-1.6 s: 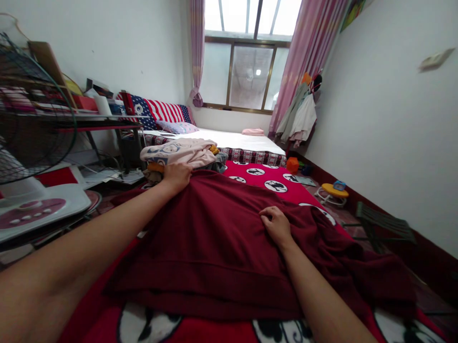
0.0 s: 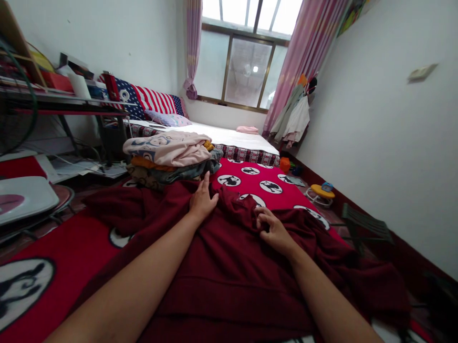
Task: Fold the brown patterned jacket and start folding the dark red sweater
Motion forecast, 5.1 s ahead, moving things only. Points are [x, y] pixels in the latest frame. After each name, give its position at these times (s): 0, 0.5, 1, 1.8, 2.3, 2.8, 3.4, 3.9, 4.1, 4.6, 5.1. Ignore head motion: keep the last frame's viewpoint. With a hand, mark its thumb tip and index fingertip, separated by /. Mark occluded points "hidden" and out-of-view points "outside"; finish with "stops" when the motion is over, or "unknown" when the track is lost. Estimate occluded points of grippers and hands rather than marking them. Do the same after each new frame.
dark red sweater: [233, 262] [233, 266] [243, 248] [243, 229] [248, 224] [245, 226] [243, 225] [241, 234] [243, 243] [234, 237] [235, 237]
left hand: [216, 193]/[208, 172] [217, 218]/[218, 213] [230, 175]/[232, 173] [239, 191]/[236, 183] [220, 216]/[220, 202] [172, 256]/[189, 247] [153, 236]/[170, 239] [125, 242]/[142, 252] [127, 254]/[143, 265] [147, 200]/[150, 195] unknown
right hand: [263, 233]/[260, 231] [259, 223]/[257, 218] [275, 184]/[277, 181] [259, 190]/[265, 185] [278, 215]/[282, 206] [327, 294]/[310, 279] [358, 300]/[331, 284] [393, 311]/[374, 314] [380, 317]/[364, 322] [247, 229]/[248, 215] [248, 228]/[245, 225]

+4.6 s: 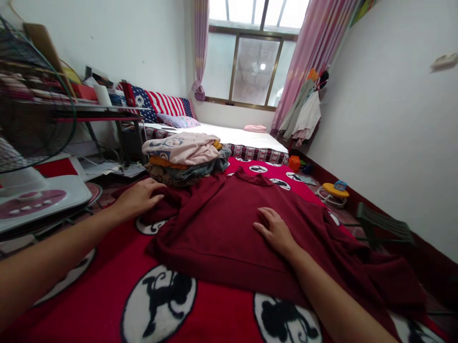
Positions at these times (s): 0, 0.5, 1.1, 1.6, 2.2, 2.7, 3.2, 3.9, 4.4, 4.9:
dark red sweater: [243, 229] [244, 230] [262, 235] [250, 233] [257, 234] [276, 239] [265, 234] [254, 225] [261, 232] [268, 233]
right hand: [255, 222]/[256, 209] [256, 221]/[253, 219] [250, 235]/[246, 235] [266, 209]/[261, 197] [287, 173]/[286, 177] [304, 207]/[303, 202] [255, 181]/[252, 177] [246, 164]/[243, 166] [255, 193]/[260, 193] [278, 188]/[276, 183]

